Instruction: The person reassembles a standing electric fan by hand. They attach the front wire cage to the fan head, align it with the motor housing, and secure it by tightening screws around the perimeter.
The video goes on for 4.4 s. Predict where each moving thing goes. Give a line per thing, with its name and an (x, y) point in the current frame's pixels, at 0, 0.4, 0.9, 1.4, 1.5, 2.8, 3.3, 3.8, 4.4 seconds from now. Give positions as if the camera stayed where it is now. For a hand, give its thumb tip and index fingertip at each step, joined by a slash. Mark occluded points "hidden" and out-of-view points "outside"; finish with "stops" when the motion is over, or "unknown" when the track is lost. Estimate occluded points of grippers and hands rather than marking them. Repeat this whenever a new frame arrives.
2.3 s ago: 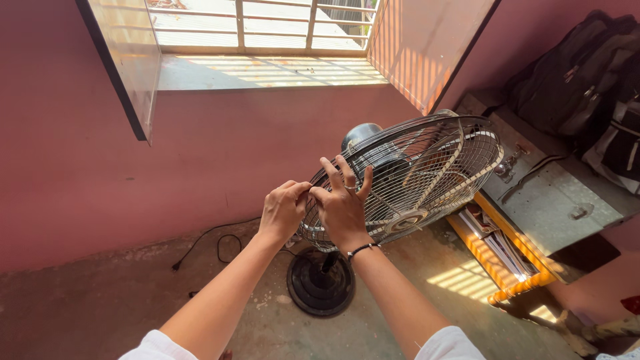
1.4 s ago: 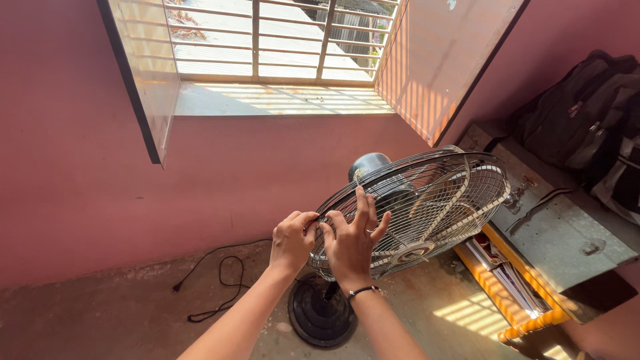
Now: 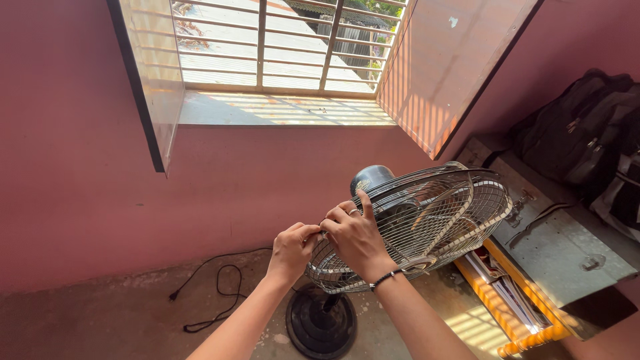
left hand: (319, 233)/(321, 228) (318, 239)/(315, 232) (317, 243)/(313, 235) (321, 240)/(329, 239) (319, 234)/(328, 240) (316, 242)/(313, 239) (318, 243)/(314, 241) (317, 241)/(314, 239) (310, 237)/(315, 228)
right hand: (328, 234)/(326, 228) (326, 236)/(327, 235) (323, 239)/(330, 235) (326, 241)/(330, 235) (326, 241)/(329, 236) (324, 245)/(324, 243) (325, 244)/(326, 242) (327, 243)/(329, 242) (319, 239)/(318, 232)

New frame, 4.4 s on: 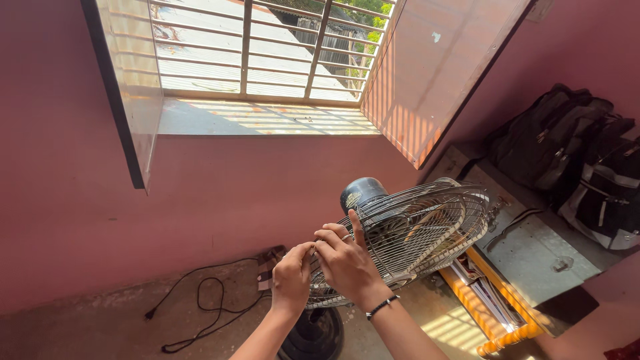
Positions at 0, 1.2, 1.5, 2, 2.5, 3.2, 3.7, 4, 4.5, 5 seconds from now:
right hand: (319, 253)/(318, 246) (419, 203)/(416, 190) (416, 201)/(414, 194) (384, 215)/(389, 215) (338, 245)/(329, 234) (326, 257)/(322, 247) (326, 260)/(318, 253) (329, 265)/(321, 254) (326, 259)/(324, 253) (325, 253)/(324, 244)

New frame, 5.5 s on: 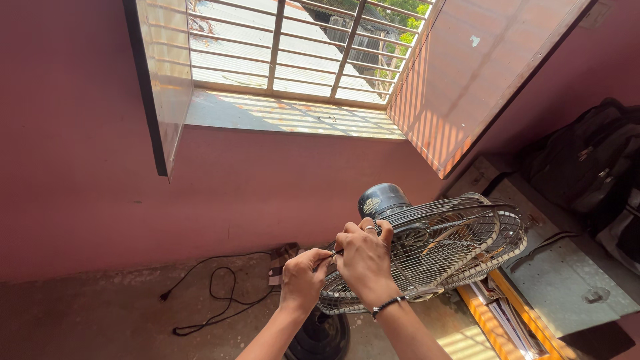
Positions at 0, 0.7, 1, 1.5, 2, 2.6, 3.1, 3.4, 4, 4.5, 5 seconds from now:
left hand: (330, 259)/(329, 253) (331, 258)/(327, 246) (330, 256)/(328, 247) (329, 256)/(328, 248) (345, 225)/(337, 194) (370, 177)/(359, 129) (346, 117)/(341, 78) (325, 111)/(322, 83) (323, 130)/(323, 119) (324, 128)/(326, 128) (331, 121)/(330, 114)
right hand: (337, 255)/(339, 252) (345, 259)/(339, 244) (346, 258)/(346, 248) (350, 256)/(351, 244) (363, 234)/(363, 208) (379, 184)/(398, 133) (363, 105)/(370, 61) (342, 95)/(345, 62) (339, 138)/(340, 122) (341, 147)/(341, 136) (336, 129)/(334, 123)

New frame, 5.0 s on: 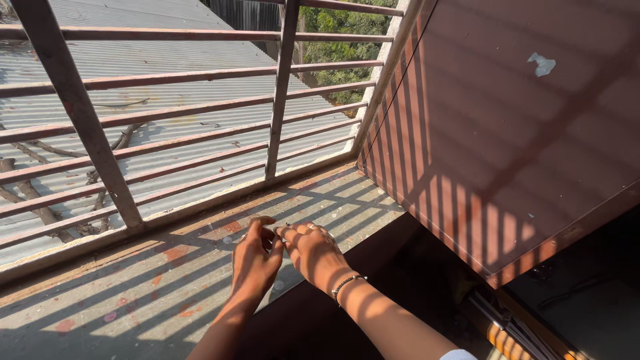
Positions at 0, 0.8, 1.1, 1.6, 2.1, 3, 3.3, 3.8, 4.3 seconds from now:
small metal screw: (279, 236) outside hidden hidden hidden hidden hidden hidden hidden
left hand: (278, 238)/(272, 221) (398, 349)/(397, 321) outside outside unknown
right hand: (291, 243)/(283, 229) (409, 347)/(397, 330) outside outside outside outside outside outside unknown

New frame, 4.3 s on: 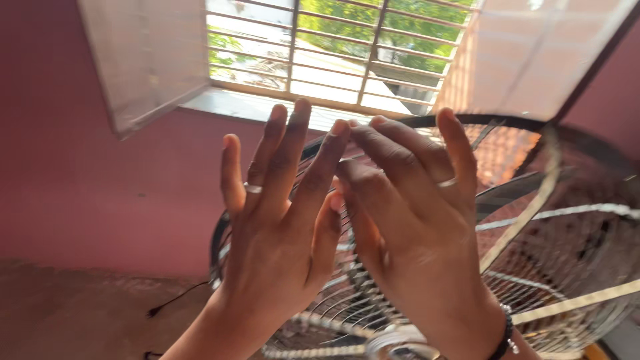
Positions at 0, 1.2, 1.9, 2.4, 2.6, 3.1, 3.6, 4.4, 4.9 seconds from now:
black standing fan with wire cage: (420, 275) (420, 275) (420, 275) (420, 275) (420, 275) (393, 240) (386, 233) (388, 233) (393, 239)
small metal screw: hidden hidden (542, 288) (568, 260) (568, 260) (557, 249) (555, 251) (553, 249) (563, 256)
left hand: (332, 199)/(337, 129) (350, 294)/(344, 268) (568, 327)/(568, 301) (547, 281)/(590, 266) (579, 283)/(598, 260) (565, 245)/(574, 230) (556, 246)/(558, 233) (556, 250)/(554, 233) (563, 154)/(541, 140)
right hand: (348, 187)/(347, 160) (357, 285)/(356, 268) (537, 275)/(550, 269) (567, 247)/(573, 237) (574, 261)/(575, 253) (560, 255)/(563, 247) (557, 256)/(560, 249) (555, 254)/(552, 247) (560, 255)/(560, 253)

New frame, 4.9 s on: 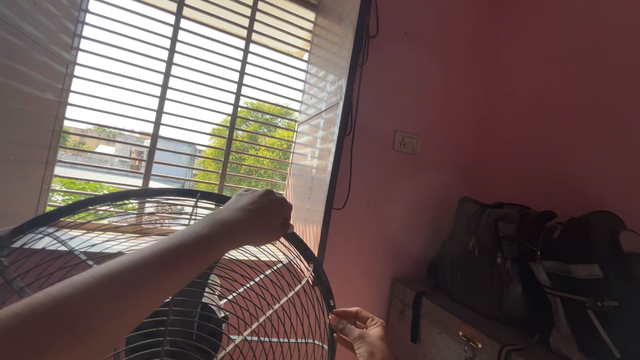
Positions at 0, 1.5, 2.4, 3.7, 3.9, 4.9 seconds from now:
black standing fan with wire cage: (160, 315) (151, 285) (141, 287) (117, 282) (118, 280) (99, 282)
small metal screw: (331, 314) (296, 220) (288, 218) stops
left hand: (289, 230)/(280, 225) (273, 222)/(268, 216) (276, 213)/(270, 212) (275, 217)/(268, 214) (273, 215)/(265, 214) (276, 219)/(270, 214)
right hand: (327, 313)/(331, 313) (305, 216)/(293, 222) (289, 219)/(289, 223) (290, 221)/(294, 221) (286, 224)/(284, 217) (286, 223)/(289, 221)

